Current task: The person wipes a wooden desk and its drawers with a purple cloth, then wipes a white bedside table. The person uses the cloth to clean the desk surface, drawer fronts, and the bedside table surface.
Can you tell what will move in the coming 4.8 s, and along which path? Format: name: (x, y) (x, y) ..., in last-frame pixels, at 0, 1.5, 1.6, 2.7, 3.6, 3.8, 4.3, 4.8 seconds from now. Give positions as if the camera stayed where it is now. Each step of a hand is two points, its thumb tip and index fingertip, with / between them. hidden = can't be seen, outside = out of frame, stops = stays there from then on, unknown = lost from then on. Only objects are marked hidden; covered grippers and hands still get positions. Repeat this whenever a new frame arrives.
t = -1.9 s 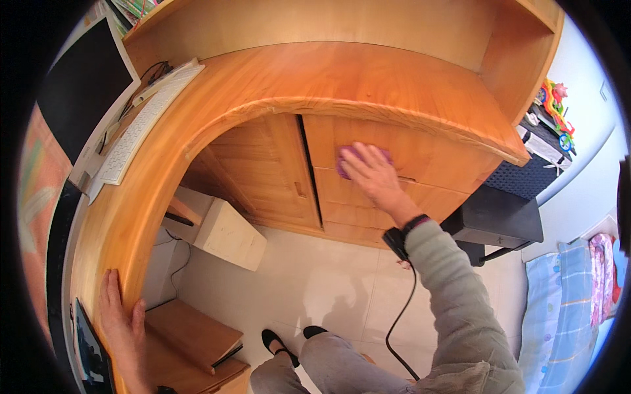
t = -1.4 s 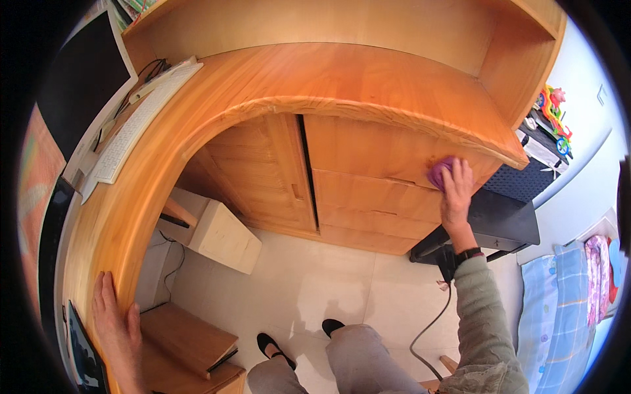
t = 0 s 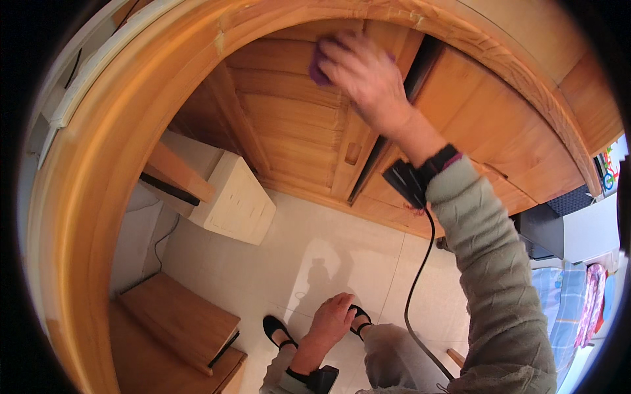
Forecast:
purple cloth: (330, 60) (280, 126) (280, 124) (361, 246) (324, 262) (324, 266) (322, 271) (319, 271)
left hand: (355, 311)/(351, 295) (351, 314)/(347, 302) (351, 314)/(348, 302) (338, 281)/(337, 269) (327, 276)/(327, 259) (315, 273)/(325, 257) (309, 269)/(318, 257) (320, 275)/(320, 262)
right hand: (340, 81)/(328, 63) (279, 143)/(271, 134) (282, 139)/(273, 129) (369, 238)/(357, 226) (335, 282)/(332, 256) (330, 287)/(333, 251) (341, 270)/(340, 247) (330, 272)/(330, 257)

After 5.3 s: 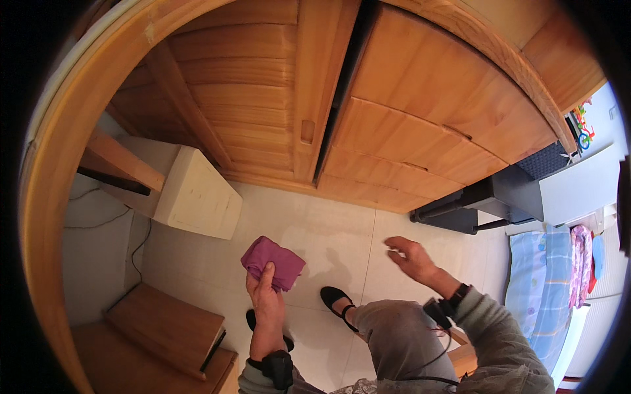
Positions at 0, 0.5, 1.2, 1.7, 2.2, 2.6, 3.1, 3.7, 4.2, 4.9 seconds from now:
purple cloth: (273, 263) (275, 257) (223, 171) (221, 176) (226, 172) (289, 187) (237, 181) (291, 182) (283, 142) (242, 147)
left hand: (269, 262)/(265, 250) (276, 255)/(272, 246) (225, 168)/(213, 163) (219, 167)/(212, 165) (221, 165)/(218, 162) (285, 184)/(277, 180) (235, 175)/(227, 173) (288, 178)/(285, 173) (272, 142)/(277, 134) (238, 148)/(233, 145)
right hand: (387, 255)/(385, 244) (339, 292)/(330, 274) (346, 293)/(334, 276) (342, 288)/(330, 271) (341, 279)/(331, 265) (336, 279)/(325, 268) (335, 274)/(325, 263) (333, 280)/(323, 267) (333, 290)/(321, 272) (334, 290)/(321, 271)

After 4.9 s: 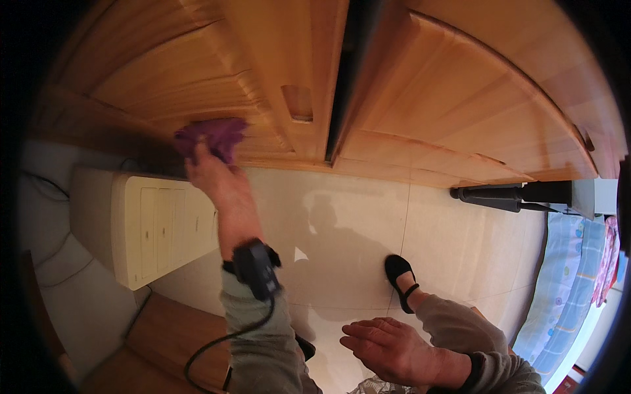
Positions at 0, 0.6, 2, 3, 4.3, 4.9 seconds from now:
purple cloth: (212, 138) (268, 106) (115, 118) (310, 143) (372, 161) (533, 67)
left hand: (203, 142)/(199, 136) (270, 113)/(228, 104) (112, 108)/(102, 107) (310, 157)/(305, 134) (371, 147)/(364, 137) (541, 44)/(514, 25)
right hand: (361, 356)/(343, 340) (362, 359)/(346, 347) (356, 352)/(340, 340) (356, 355)/(340, 340) (394, 355)/(388, 346) (485, 269)/(479, 255)

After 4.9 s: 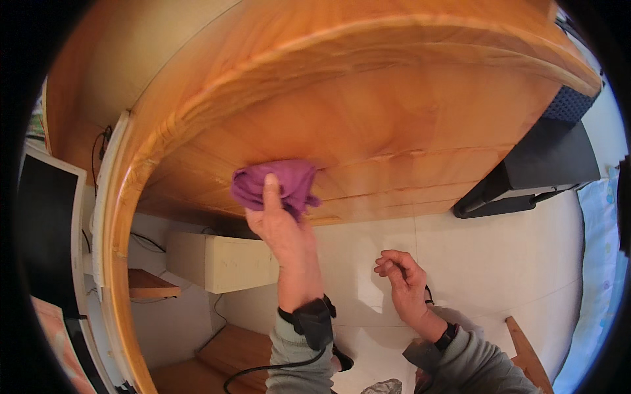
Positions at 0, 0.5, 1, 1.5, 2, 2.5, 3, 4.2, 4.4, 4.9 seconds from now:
purple cloth: (277, 186) (331, 151) (234, 149) (487, 106) (386, 158) (482, 154) (328, 189) (466, 183) (415, 194) (348, 251)
left hand: (273, 179)/(270, 178) (338, 157)/(298, 139) (248, 148)/(198, 135) (513, 134)/(524, 110) (401, 181)/(410, 171) (494, 183)/(500, 174) (341, 210)/(354, 200) (468, 207)/(474, 203) (419, 216)/(425, 213) (334, 254)/(332, 238)
right hand: (388, 263)/(382, 254) (385, 261)/(378, 253) (386, 258)/(380, 251) (388, 262)/(384, 252) (389, 261)/(383, 251) (369, 307)/(365, 304) (366, 307)/(362, 303) (361, 312)/(354, 304) (363, 312)/(359, 305) (379, 266)/(378, 250)

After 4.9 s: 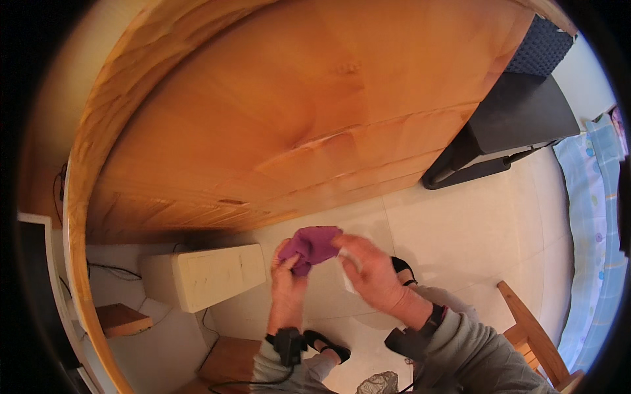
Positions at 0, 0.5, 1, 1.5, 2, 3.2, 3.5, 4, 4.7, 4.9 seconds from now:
purple cloth: (311, 247) (316, 254) (317, 270) (318, 260) (317, 267) (326, 263) (320, 279) (312, 283) (431, 188) (430, 184)
left hand: (297, 253)/(292, 236) (288, 257)/(292, 234) (302, 277)/(296, 265) (290, 270)/(290, 256) (291, 272)/(293, 261) (291, 279)/(290, 259) (307, 278)/(302, 253) (306, 280)/(296, 254) (298, 282)/(285, 266) (297, 293)/(286, 277)
right hand: (343, 262)/(338, 245) (345, 228)/(342, 211) (338, 249)/(333, 234) (345, 245)/(338, 234) (345, 256)/(332, 247) (328, 262)/(331, 237) (329, 253)/(323, 238) (314, 268)/(306, 253) (434, 180)/(433, 177) (431, 177)/(433, 171)

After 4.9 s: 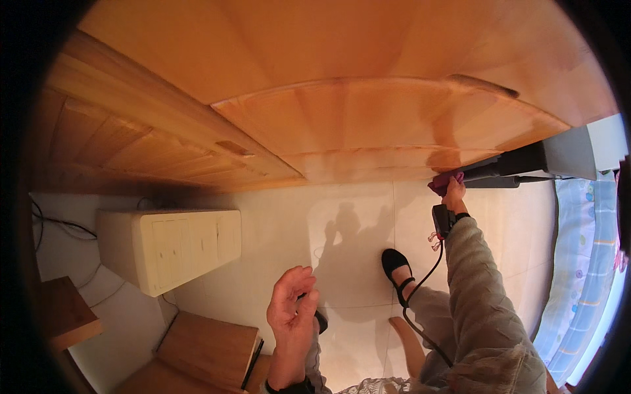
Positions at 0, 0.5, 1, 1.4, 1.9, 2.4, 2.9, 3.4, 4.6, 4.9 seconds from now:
purple cloth: (446, 182) (364, 186) (445, 177) (369, 177) (481, 171) (477, 168) (380, 167) (543, 155) hidden hidden
left hand: (314, 292)/(300, 269) (319, 299)/(306, 275) (324, 288)/(313, 267) (328, 285)/(317, 264) (335, 282)/(324, 262) (341, 277)/(332, 256) (336, 279)/(327, 259) (338, 279)/(328, 259) (359, 268)/(357, 251) (360, 265)/(356, 248)
right hand: (449, 176)/(451, 171) (371, 178)/(358, 178) (452, 169)/(450, 163) (377, 171)/(367, 160) (482, 161)/(471, 153) (484, 155)/(472, 146) (400, 152)/(390, 145) (544, 145)/(549, 139) (536, 113)/(535, 104) (548, 121)/(548, 109)

